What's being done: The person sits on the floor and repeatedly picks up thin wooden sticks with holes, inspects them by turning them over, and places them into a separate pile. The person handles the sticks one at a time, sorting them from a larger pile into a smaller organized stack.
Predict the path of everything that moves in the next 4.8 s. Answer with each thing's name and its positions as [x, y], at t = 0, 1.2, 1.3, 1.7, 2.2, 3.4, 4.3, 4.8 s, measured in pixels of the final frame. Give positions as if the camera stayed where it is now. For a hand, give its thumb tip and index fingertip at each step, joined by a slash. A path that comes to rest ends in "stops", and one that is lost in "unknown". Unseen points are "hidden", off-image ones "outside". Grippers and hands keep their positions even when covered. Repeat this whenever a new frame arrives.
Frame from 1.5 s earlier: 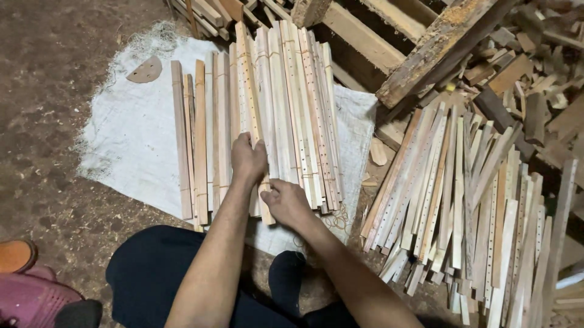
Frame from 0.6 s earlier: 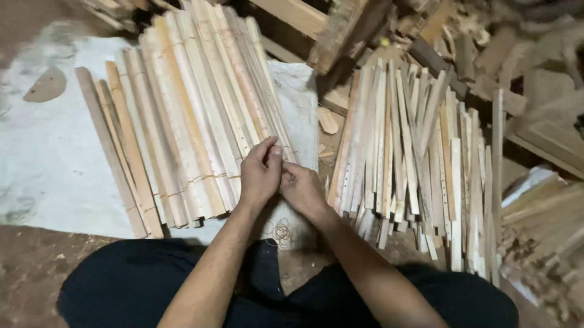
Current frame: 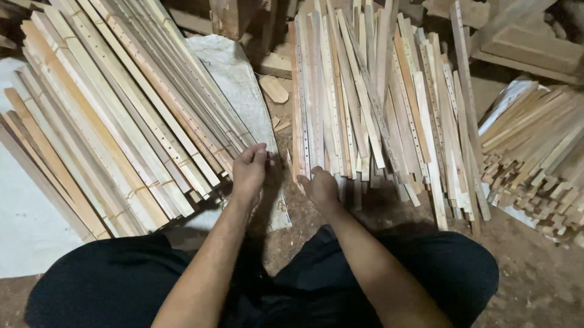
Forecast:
pink wooden stick with holes: [300, 108] [292, 127] [281, 124] [286, 111] [298, 123] [288, 125] [297, 132] [299, 129]
pale pinkish-brown stick with holes: hidden hidden hidden hidden [345, 100] [342, 106] [351, 103] [323, 110]
left hand: [263, 152]/[265, 147] [283, 155]/[278, 150] [286, 157]/[277, 150] [280, 145]/[282, 144] [299, 145]/[305, 151] [289, 146]/[296, 149] [299, 150]/[306, 153] [299, 147]/[305, 148]
right hand: [300, 178]/[312, 175] [283, 167]/[286, 168] [277, 182]/[275, 181] [311, 169]/[318, 172] [348, 149]/[351, 154] [338, 147]/[343, 148] [351, 155]/[360, 158] [306, 183]/[309, 173]

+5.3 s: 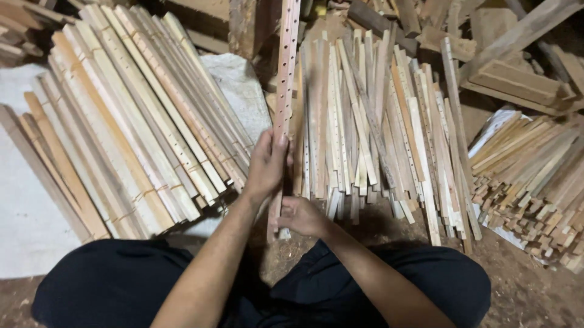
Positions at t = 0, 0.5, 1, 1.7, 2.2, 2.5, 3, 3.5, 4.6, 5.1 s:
pink wooden stick with holes: [282, 114] [235, 119] [207, 119] [240, 133] [254, 138] [264, 132] [284, 141] [253, 123] [360, 89] [240, 121]
pale pinkish-brown stick with holes: [289, 114] [246, 114] [219, 116] [251, 132] [266, 137] [274, 131] [293, 143] [263, 122] [362, 96] [232, 122]
thin tan rubber band: hidden hidden hidden [274, 142] [282, 128] [290, 129] [300, 129] [255, 138] hidden hidden
left hand: [282, 134]/[292, 137] [242, 127]/[246, 112] [217, 133]/[222, 121] [251, 146]/[238, 115] [265, 151]/[274, 141] [283, 154]/[282, 131] [295, 157]/[295, 141] [272, 147]/[257, 112] [228, 119]/[246, 142] [249, 130]/[249, 116]
right hand: [275, 222]/[274, 210] [264, 201]/[263, 201] [271, 198]/[278, 200] [281, 137]/[281, 134] [333, 82]/[311, 94] [244, 183]/[227, 186] [339, 86]/[328, 93] [294, 151]/[273, 150] [387, 70]/[387, 58] [264, 178]/[259, 164]

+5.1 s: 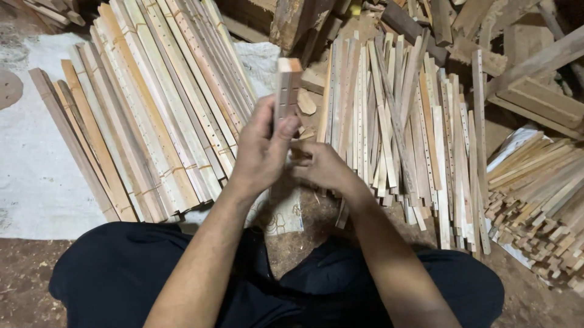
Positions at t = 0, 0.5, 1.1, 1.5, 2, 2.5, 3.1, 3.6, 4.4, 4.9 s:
pink wooden stick with holes: [290, 109] [278, 99] [299, 110] [309, 111] [313, 109] [337, 129] [290, 106] [243, 109] [176, 74] [184, 88]
pale pinkish-brown stick with holes: [281, 109] [269, 99] [290, 109] [298, 110] [304, 109] [330, 128] [281, 105] [236, 110] [171, 75] [178, 90]
thin tan rubber band: hidden hidden [310, 118] [322, 122] [339, 116] [356, 111] [283, 124] [221, 54] hidden hidden
left hand: [299, 119]/[299, 105] [284, 111]/[282, 97] [303, 125]/[274, 79] [308, 133]/[316, 119] [313, 128]/[314, 116] [346, 145]/[344, 132] [303, 132]/[291, 100] [231, 83]/[237, 89] [210, 126]/[196, 118] [205, 130]/[200, 123]
right hand: [291, 170]/[287, 155] [295, 193]/[295, 191] [320, 118]/[316, 116] [374, 99]/[355, 106] [298, 172]/[290, 175] [391, 71]/[372, 78] [303, 159]/[305, 121] [267, 200]/[267, 182] [204, 143]/[207, 139] [216, 148]/[210, 143]

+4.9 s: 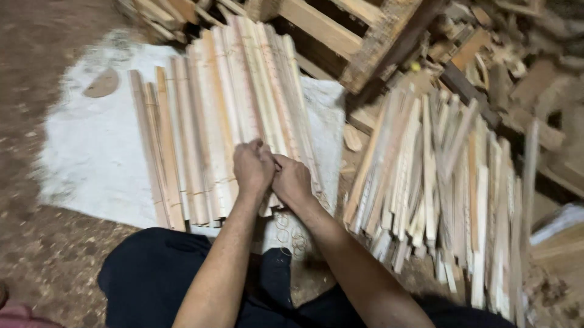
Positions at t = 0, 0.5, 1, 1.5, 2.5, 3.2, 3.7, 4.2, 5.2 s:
tan wooden stick with holes: [391, 164] [404, 158] [414, 164] [393, 148] [372, 165] [373, 176] [374, 147] [372, 154] [406, 167]
orange wooden stick with holes: [366, 159] [366, 159] [366, 159] [376, 163] [368, 175] [365, 174] [351, 138] [353, 149] [378, 156]
left hand: [267, 151]/[263, 144] [350, 186]/[345, 175] [372, 197]/[358, 192] [356, 185]/[355, 188] [347, 194]/[348, 204] [353, 200]/[354, 209] [365, 158]/[364, 146] [357, 173]/[357, 159] [393, 175]/[395, 156]
right hand: [274, 169]/[269, 164] [379, 216]/[380, 218] [365, 216]/[369, 216] [350, 216]/[361, 216] [358, 222]/[356, 216] [327, 245]/[329, 232] [338, 233]/[342, 218] [342, 236]/[346, 230] [382, 207]/[378, 206]

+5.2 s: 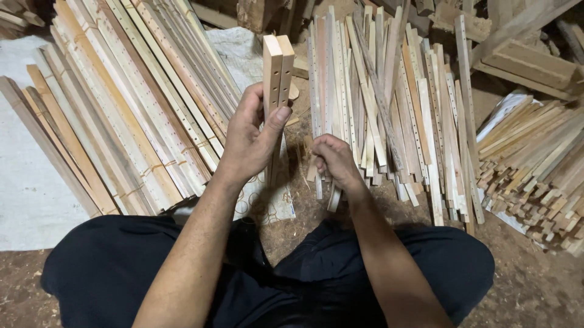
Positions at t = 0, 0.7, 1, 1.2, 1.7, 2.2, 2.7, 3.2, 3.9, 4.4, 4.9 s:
tan wooden stick with holes: [272, 96] [277, 101] [281, 100] [286, 101] [291, 96] [292, 91] [329, 118] [291, 88] [307, 110] [316, 100] [272, 94]
orange wooden stick with holes: [284, 96] [289, 101] [292, 100] [298, 101] [304, 96] [303, 91] [338, 119] [300, 89] [306, 117] [326, 103] [281, 94]
thin tan rubber band: [308, 150] [314, 142] [316, 133] [316, 107] [325, 93] [335, 92] [346, 91] [291, 100] [185, 115] hidden hidden
left hand: [285, 111]/[283, 89] [289, 114]/[286, 93] [294, 112]/[290, 92] [301, 117]/[295, 90] [306, 112]/[307, 103] [312, 106]/[305, 74] [349, 130]/[344, 108] [315, 110]/[295, 67] [202, 105]/[230, 104] [312, 112]/[306, 72] [288, 107]/[282, 83]
right hand: [315, 148]/[312, 148] [325, 142]/[322, 140] [328, 131]/[326, 130] [331, 105]/[329, 105] [359, 76]/[347, 81] [294, 157]/[289, 168] [375, 44]/[362, 59] [329, 116]/[325, 97] [360, 98]/[344, 99] [299, 145]/[300, 136] [294, 168]/[292, 162]

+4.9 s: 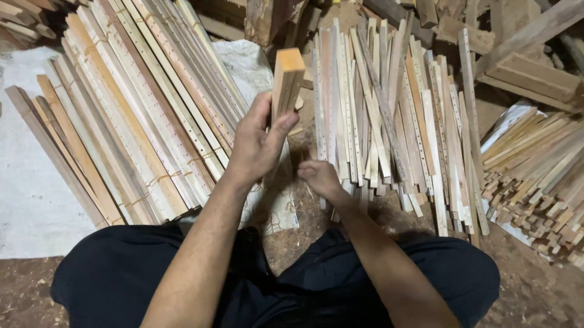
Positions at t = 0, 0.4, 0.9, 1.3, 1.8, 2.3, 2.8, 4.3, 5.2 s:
tan wooden stick with holes: [279, 105] [277, 95] [272, 94] [296, 108] [296, 106] [304, 98] [316, 121] [167, 98] [75, 153]
orange wooden stick with holes: [288, 105] [286, 95] [282, 94] [306, 108] [307, 106] [314, 99] [325, 124] [177, 94] [86, 147]
thin tan rubber band: hidden hidden [298, 169] [315, 108] [324, 97] [332, 100] [340, 104] outside [38, 88]
left hand: [295, 118]/[290, 95] [291, 109]/[288, 87] [288, 111]/[283, 92] [312, 122]/[291, 79] [311, 126]/[310, 100] [324, 113]/[317, 90] [335, 132]/[331, 112] [168, 95]/[156, 87] [127, 184]/[111, 181]
right hand: [298, 176]/[296, 170] [300, 191]/[299, 184] [305, 162]/[305, 161] [325, 103]/[325, 100] [360, 73]/[343, 76] [304, 157]/[293, 161] [382, 64]/[370, 68] [236, 204]/[242, 192] [139, 216]/[125, 204]

